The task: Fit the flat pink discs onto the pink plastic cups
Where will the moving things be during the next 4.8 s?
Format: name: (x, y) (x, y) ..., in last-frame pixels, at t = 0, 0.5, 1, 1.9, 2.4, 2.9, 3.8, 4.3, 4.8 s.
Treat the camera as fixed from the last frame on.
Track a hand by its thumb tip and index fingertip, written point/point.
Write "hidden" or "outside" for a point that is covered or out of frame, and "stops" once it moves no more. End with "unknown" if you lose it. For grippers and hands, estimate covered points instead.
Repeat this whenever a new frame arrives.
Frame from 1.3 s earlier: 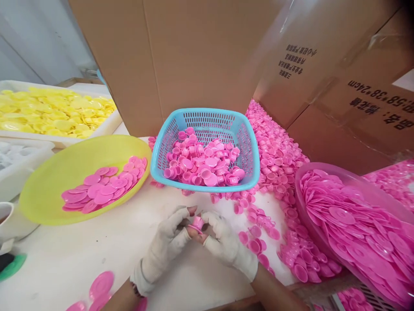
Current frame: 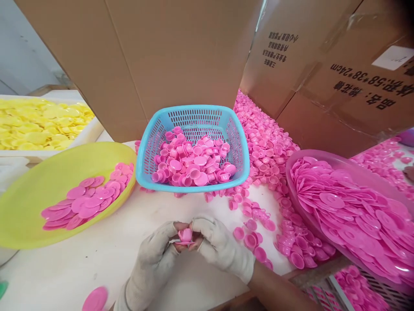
flat pink disc: (184, 243) (174, 270) (209, 140) hidden hidden hidden hidden hidden hidden
pink plastic cup: (186, 234) (175, 257) hidden hidden hidden hidden hidden hidden hidden
flat pink disc: (95, 300) (95, 300) (91, 309) (183, 227) (183, 239) (180, 240) (187, 249) (184, 248) (194, 189)
pink plastic cup: hidden hidden hidden (188, 220) (186, 230) (185, 232) (187, 242) (186, 239) (195, 183)
left hand: (183, 240)/(187, 228) (176, 269)/(179, 253) (91, 304)/(94, 303) (184, 227)/(181, 228) (182, 235)/(183, 223) (180, 234)/(183, 225) (180, 247)/(188, 233) (180, 246)/(185, 232) (145, 254)/(147, 249)
right hand: (196, 240)/(189, 243) (185, 266)/(180, 267) (237, 202)/(230, 192) (191, 220)/(192, 230) (197, 233)/(197, 242) (197, 235)/(195, 244) (195, 246)/(187, 243) (193, 242)/(185, 237) (205, 208)/(200, 199)

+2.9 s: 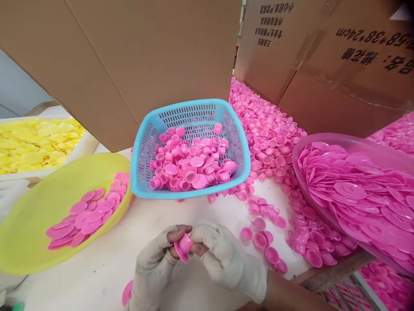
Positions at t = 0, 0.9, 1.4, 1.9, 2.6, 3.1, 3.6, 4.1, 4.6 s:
flat pink disc: (180, 252) (189, 262) (186, 260) (189, 197) hidden hidden hidden hidden hidden
pink plastic cup: (186, 244) (188, 255) (186, 251) (189, 191) hidden hidden hidden hidden hidden
flat pink disc: (127, 293) (127, 293) (127, 293) (127, 293) (186, 238) (191, 226) (193, 241) (183, 229) (186, 252)
pink plastic cup: hidden hidden hidden hidden hidden (198, 231) (193, 234) (186, 235) (187, 242)
left hand: (181, 245)/(183, 234) (181, 260)/(187, 246) (181, 259)/(184, 244) (147, 268)/(150, 262) (185, 231)/(187, 227) (190, 234)/(195, 220) (193, 245)/(197, 228) (182, 230)/(186, 216) (180, 248)/(184, 236)
right hand: (197, 246)/(196, 257) (197, 258)/(189, 255) (195, 254)/(186, 249) (202, 217)/(195, 208) (215, 203)/(211, 195) (202, 229)/(199, 230) (200, 239)/(197, 236) (197, 240)/(185, 227) (196, 248)/(189, 250)

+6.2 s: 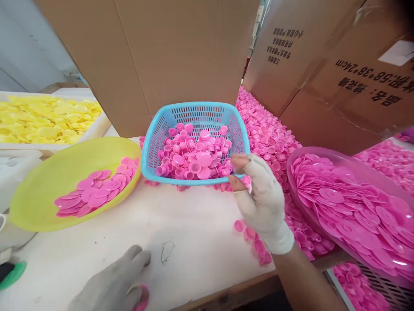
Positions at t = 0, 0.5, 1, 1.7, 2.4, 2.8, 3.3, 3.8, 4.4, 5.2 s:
flat pink disc: hidden (181, 233) (189, 216) (190, 233) (192, 233) (193, 220) (190, 187) hidden hidden hidden
pink plastic cup: hidden hidden (196, 212) (193, 225) (192, 228) (194, 213) (199, 173) hidden hidden hidden
flat pink disc: outside outside outside outside outside outside outside (134, 250) (195, 216) (194, 217)
right hand: (236, 179)/(230, 165) (230, 187)/(227, 188) (205, 220)/(194, 217) (195, 241)/(193, 230) (203, 232)/(190, 228) (198, 226)/(197, 223) (214, 194)/(210, 189) (242, 192)/(239, 195) (210, 216)/(206, 220) (197, 220)/(202, 224)

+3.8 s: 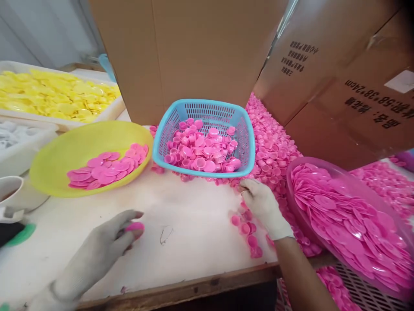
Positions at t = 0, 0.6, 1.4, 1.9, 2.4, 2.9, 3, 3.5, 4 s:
flat pink disc: (135, 228) (194, 205) (194, 203) (195, 210) (197, 208) (198, 204) (198, 205) (191, 208) (193, 210)
pink plastic cup: hidden (198, 208) (200, 208) (201, 213) (198, 205) (198, 209) (197, 210) (192, 201) (194, 205)
left hand: (141, 228)/(140, 220) (194, 204)/(200, 196) (197, 206)/(199, 194) (196, 214)/(203, 207) (197, 213)/(199, 197) (195, 213)/(199, 202) (195, 212)/(199, 206) (188, 197)/(193, 205) (190, 209)/(195, 204)
right hand: (242, 189)/(238, 191) (209, 206)/(206, 209) (199, 206)/(203, 211) (200, 211)/(201, 218) (202, 207)/(203, 212) (198, 209)/(200, 211) (198, 211)/(199, 213) (197, 212)/(189, 201) (198, 211)/(195, 209)

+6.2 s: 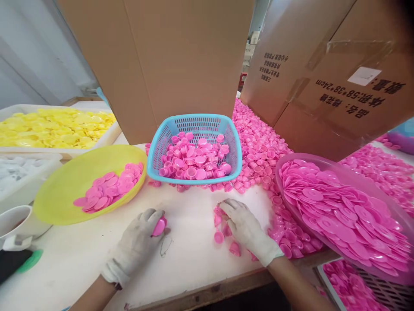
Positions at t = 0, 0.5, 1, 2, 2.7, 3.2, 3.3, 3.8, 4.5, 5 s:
handful of pink discs: (159, 227) (157, 230) (146, 231) stops
flat pink disc: hidden hidden hidden (191, 208) (190, 210) (185, 205) (192, 174) hidden hidden hidden
pink plastic cup: hidden hidden (188, 221) (193, 213) (190, 204) (187, 200) (192, 170) hidden hidden hidden
flat pink disc: hidden hidden hidden hidden hidden hidden (169, 217) (175, 210) (182, 207) (185, 207)
left hand: (165, 227)/(165, 216) (168, 239)/(172, 234) (169, 220)/(172, 222) (190, 215)/(192, 208) (186, 213)/(186, 199) (179, 206)/(180, 194) (170, 202)/(172, 195) (175, 212)/(178, 211) (188, 217)/(193, 210) (186, 219)/(192, 211)
right hand: (232, 218)/(217, 209) (214, 211)/(210, 211) (194, 217)/(191, 222) (195, 212)/(193, 210) (194, 210)/(188, 201) (191, 202)/(187, 198) (199, 183)/(194, 171) (216, 218)/(218, 219) (198, 214)/(193, 215) (194, 213)/(193, 204)

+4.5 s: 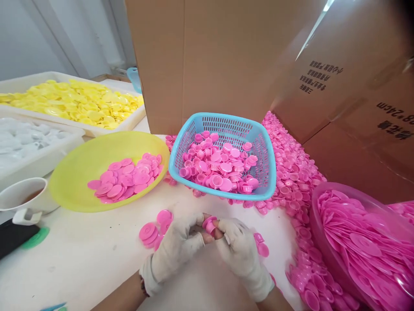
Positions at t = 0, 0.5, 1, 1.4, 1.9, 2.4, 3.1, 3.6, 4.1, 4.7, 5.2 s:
flat pink disc: (208, 222) (211, 222) (211, 222) (214, 225) (209, 231) hidden hidden hidden hidden hidden hidden
pink plastic cup: (211, 227) (212, 228) (211, 229) (215, 218) (209, 225) hidden hidden hidden hidden hidden hidden
flat pink disc: hidden hidden hidden hidden hidden (167, 218) (187, 216) (197, 222) (208, 214) (208, 218) (210, 224)
pink plastic cup: hidden hidden hidden hidden hidden hidden (210, 232) (203, 226) (208, 222) (208, 224) (210, 230)
left hand: (211, 234)/(216, 226) (207, 234)/(215, 227) (204, 231)/(213, 224) (206, 228)/(208, 211) (207, 231)/(210, 224) (162, 219)/(167, 214) (184, 213)/(183, 213) (196, 220)/(203, 212) (203, 232)/(210, 212) (203, 228)/(210, 219) (202, 231)/(213, 225)
right hand: (220, 231)/(213, 230) (217, 229)/(217, 218) (213, 231)/(211, 227) (218, 231)/(211, 217) (212, 233)/(209, 230) (248, 206)/(248, 195) (222, 232)/(218, 237) (208, 227)/(207, 230) (212, 224)/(212, 228) (213, 228)/(213, 226) (212, 230)/(208, 225)

